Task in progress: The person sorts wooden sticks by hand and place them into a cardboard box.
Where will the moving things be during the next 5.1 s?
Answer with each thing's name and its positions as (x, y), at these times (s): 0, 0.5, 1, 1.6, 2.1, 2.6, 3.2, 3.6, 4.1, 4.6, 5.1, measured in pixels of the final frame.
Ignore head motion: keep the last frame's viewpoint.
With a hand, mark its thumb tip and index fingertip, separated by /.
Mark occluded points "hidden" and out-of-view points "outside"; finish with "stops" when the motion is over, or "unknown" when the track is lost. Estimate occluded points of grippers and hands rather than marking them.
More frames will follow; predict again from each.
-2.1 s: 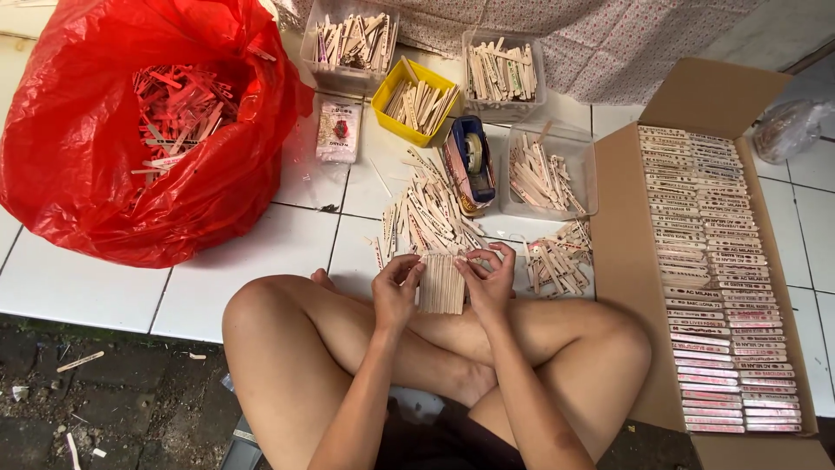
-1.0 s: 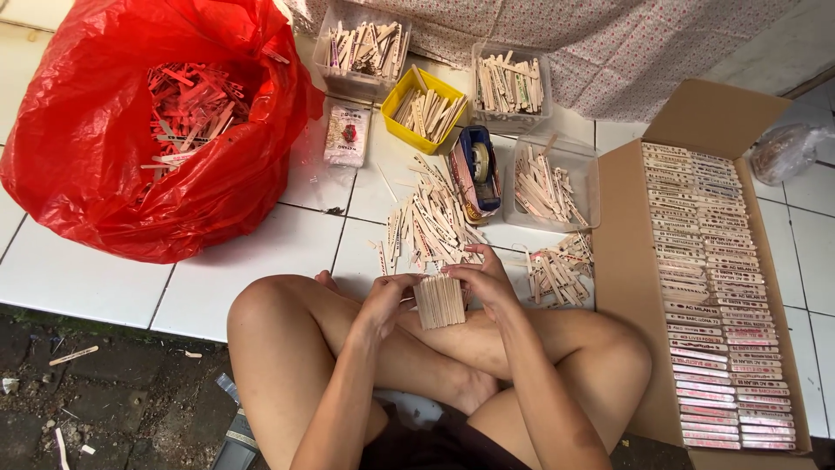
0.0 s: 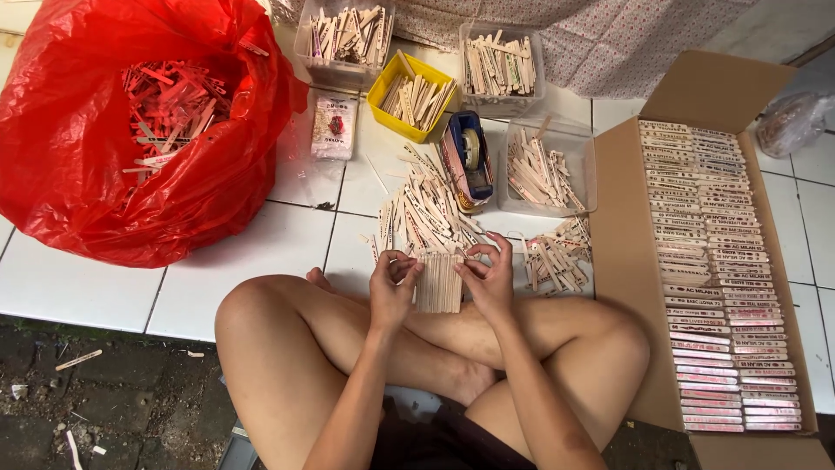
left hand: (420, 265)/(406, 259) (419, 263)/(420, 258) (421, 264)/(428, 265) (416, 259)/(421, 261) (416, 258)/(422, 255) (417, 256)/(418, 258) (415, 257)/(419, 258) (408, 262)/(415, 257) (411, 267)/(406, 251) (417, 264)/(414, 256) (420, 258)/(421, 255)
right hand: (458, 266)/(490, 233) (458, 264)/(486, 233) (449, 261)/(470, 232) (441, 259)/(439, 212) (441, 255)/(436, 221) (439, 252)/(433, 226) (443, 256)/(441, 224) (442, 255)/(443, 230) (451, 259)/(457, 229) (455, 259)/(484, 220) (453, 260)/(484, 224)

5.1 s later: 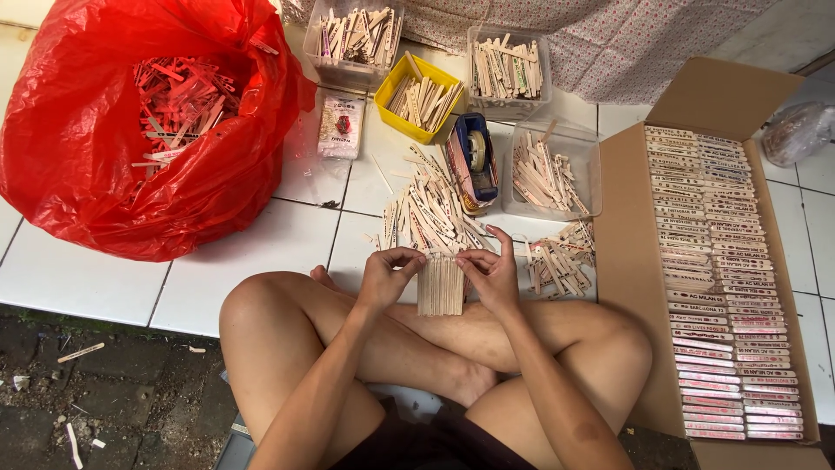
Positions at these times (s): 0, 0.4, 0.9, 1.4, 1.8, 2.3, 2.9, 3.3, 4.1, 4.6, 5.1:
flat plastic-wrapped pack of wooden sticks: (441, 286) (436, 291) (436, 292) (436, 289) (437, 289) (438, 286) (439, 288) (437, 289) (442, 294) (446, 306) (459, 312)
left hand: (424, 259)/(426, 256) (420, 267)/(418, 265) (418, 267)/(420, 264) (418, 264)/(426, 261) (420, 266)/(430, 263) (421, 266)/(428, 268) (422, 266)/(430, 266) (427, 261)/(429, 261) (433, 280)/(439, 273) (447, 315)/(442, 294) (454, 327)/(454, 312)
right hand: (458, 262)/(489, 226) (448, 263)/(474, 235) (444, 260)/(452, 224) (448, 261)/(446, 210) (452, 261)/(447, 230) (467, 245)/(474, 230) (442, 262)/(443, 227) (441, 267)/(441, 234) (474, 278)/(486, 250) (470, 335)/(462, 303) (474, 331)/(464, 319)

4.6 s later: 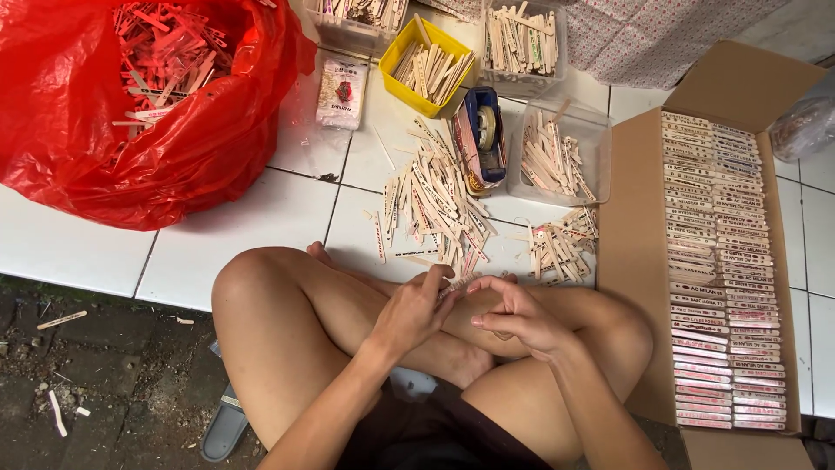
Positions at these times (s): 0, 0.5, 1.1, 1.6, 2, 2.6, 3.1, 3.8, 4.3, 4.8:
flat plastic-wrapped pack of wooden sticks: (451, 291) (464, 297) (466, 293) (467, 290) (444, 278) (442, 273) (458, 251) (728, 284) (762, 277) (719, 243)
left hand: (452, 300)/(448, 279) (460, 313)/(461, 298) (458, 305)/(458, 298) (456, 299)/(455, 294) (435, 264)/(442, 259) (431, 258)/(440, 249) (470, 261)/(478, 256) (709, 268)/(724, 264) (684, 293)/(677, 249) (686, 297)/(678, 270)
right hand: (475, 321)/(467, 288) (479, 317)/(468, 304) (465, 311)/(463, 298) (467, 307)/(490, 286) (444, 272)/(473, 261) (442, 266)/(472, 261) (478, 230)/(467, 196) (705, 282)/(734, 280) (785, 281)/(784, 275) (751, 262)/(742, 245)

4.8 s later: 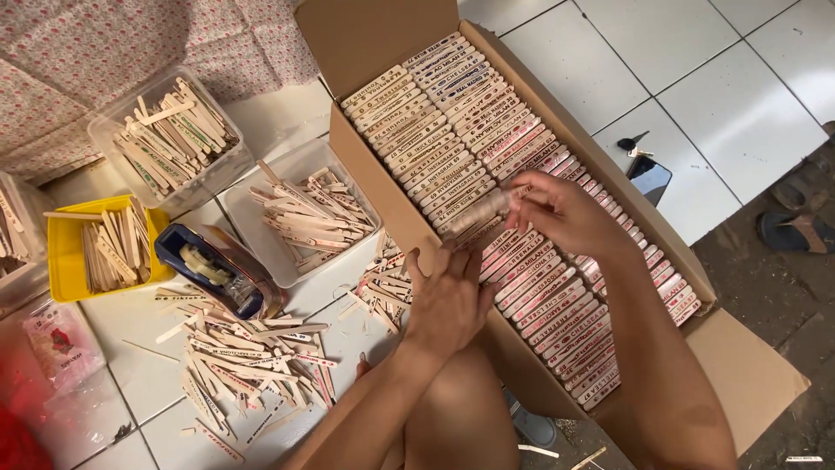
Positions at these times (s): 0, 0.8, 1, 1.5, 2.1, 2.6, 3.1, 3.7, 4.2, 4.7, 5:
flat plastic-wrapped pack of wooden sticks: (480, 213) (480, 222) (496, 206) (487, 200) (487, 196) (495, 200) (493, 199) (496, 207) (490, 206) (490, 201) (497, 204)
left hand: (497, 286)/(478, 255) (454, 234)/(459, 217) (461, 213)/(481, 159) (454, 211)/(471, 142) (465, 209)/(479, 139) (452, 200)/(491, 149) (457, 200)/(491, 145) (483, 201)/(490, 150) (437, 215)/(507, 167) (473, 226)/(501, 154) (486, 201)/(498, 162)
right hand: (519, 210)/(501, 196) (515, 256)/(491, 237) (503, 265)/(489, 253) (516, 272)/(477, 241) (493, 300)/(469, 244) (505, 311)/(465, 245) (500, 322)/(458, 244) (503, 324)/(460, 238) (499, 321)/(460, 236) (493, 314)/(469, 237) (490, 319)/(463, 241)

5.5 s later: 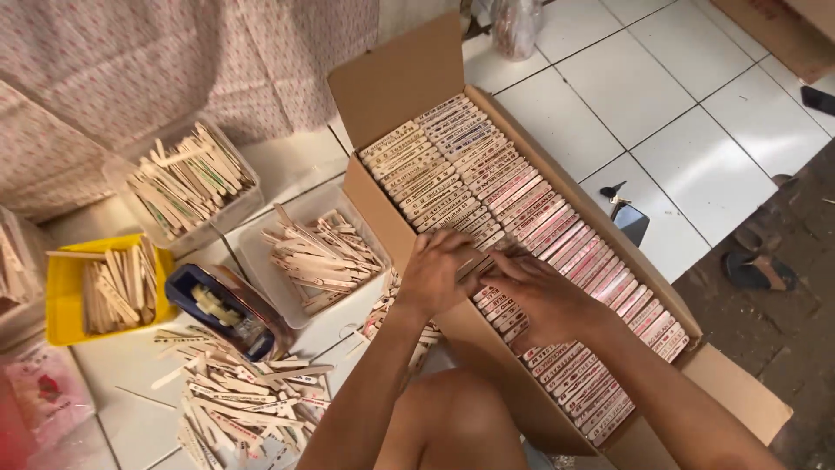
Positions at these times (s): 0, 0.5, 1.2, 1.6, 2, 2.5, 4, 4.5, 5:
large loose pile of wooden sticks: (245, 398) (245, 398) (254, 395) (235, 405) (210, 427) (212, 426) (220, 426) stops
small stack of wooden sticks: hidden hidden hidden hidden hidden hidden (291, 443) outside (300, 443)
left hand: (476, 277)/(480, 263) (430, 324)/(438, 300) (261, 469)/(224, 462) (243, 451)/(208, 453) (200, 468)/(155, 454) (216, 451)/(196, 434) (225, 461)/(217, 447) outside/(184, 442) outside/(155, 457)
right hand: (517, 359)/(483, 279) (516, 358)/(481, 298) (311, 395)/(314, 364) (255, 423)/(284, 380) (186, 394)/(194, 349) (244, 445)/(261, 392) (273, 447)/(270, 439) outside (296, 445)/(283, 431)

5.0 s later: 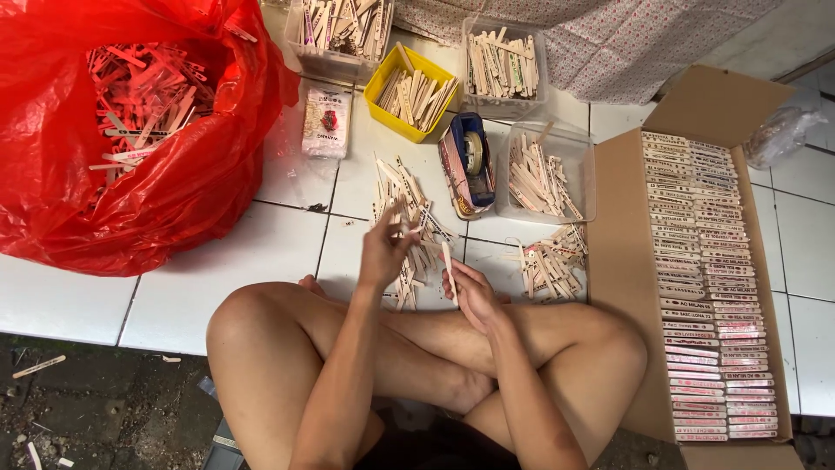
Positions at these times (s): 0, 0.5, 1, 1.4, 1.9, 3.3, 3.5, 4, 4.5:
small stack of wooden sticks: (450, 273) (440, 271) (444, 274) (560, 251) (530, 255) (597, 282) (533, 252) (481, 268) (453, 269)
pink-printed wooden stick: hidden hidden (425, 265) (422, 248) (391, 239) stops
thin pale wooden stick: hidden hidden hidden hidden (459, 301) (494, 237) (487, 226) hidden hidden
left hand: (417, 237)/(405, 199) (446, 266)/(438, 232) (440, 256)/(430, 238) (435, 238)/(438, 234) (455, 301)/(462, 290) (482, 254)/(479, 252) (477, 248)/(477, 246) (386, 267)/(382, 268) (382, 261)/(389, 271)
right hand: (451, 271)/(441, 258) (443, 273)/(439, 264) (440, 276)/(440, 269) (555, 252)/(559, 249) (529, 246)/(524, 242) (591, 265)/(580, 266) (529, 234)/(518, 235) (468, 261)/(468, 264) (445, 292)/(453, 280)

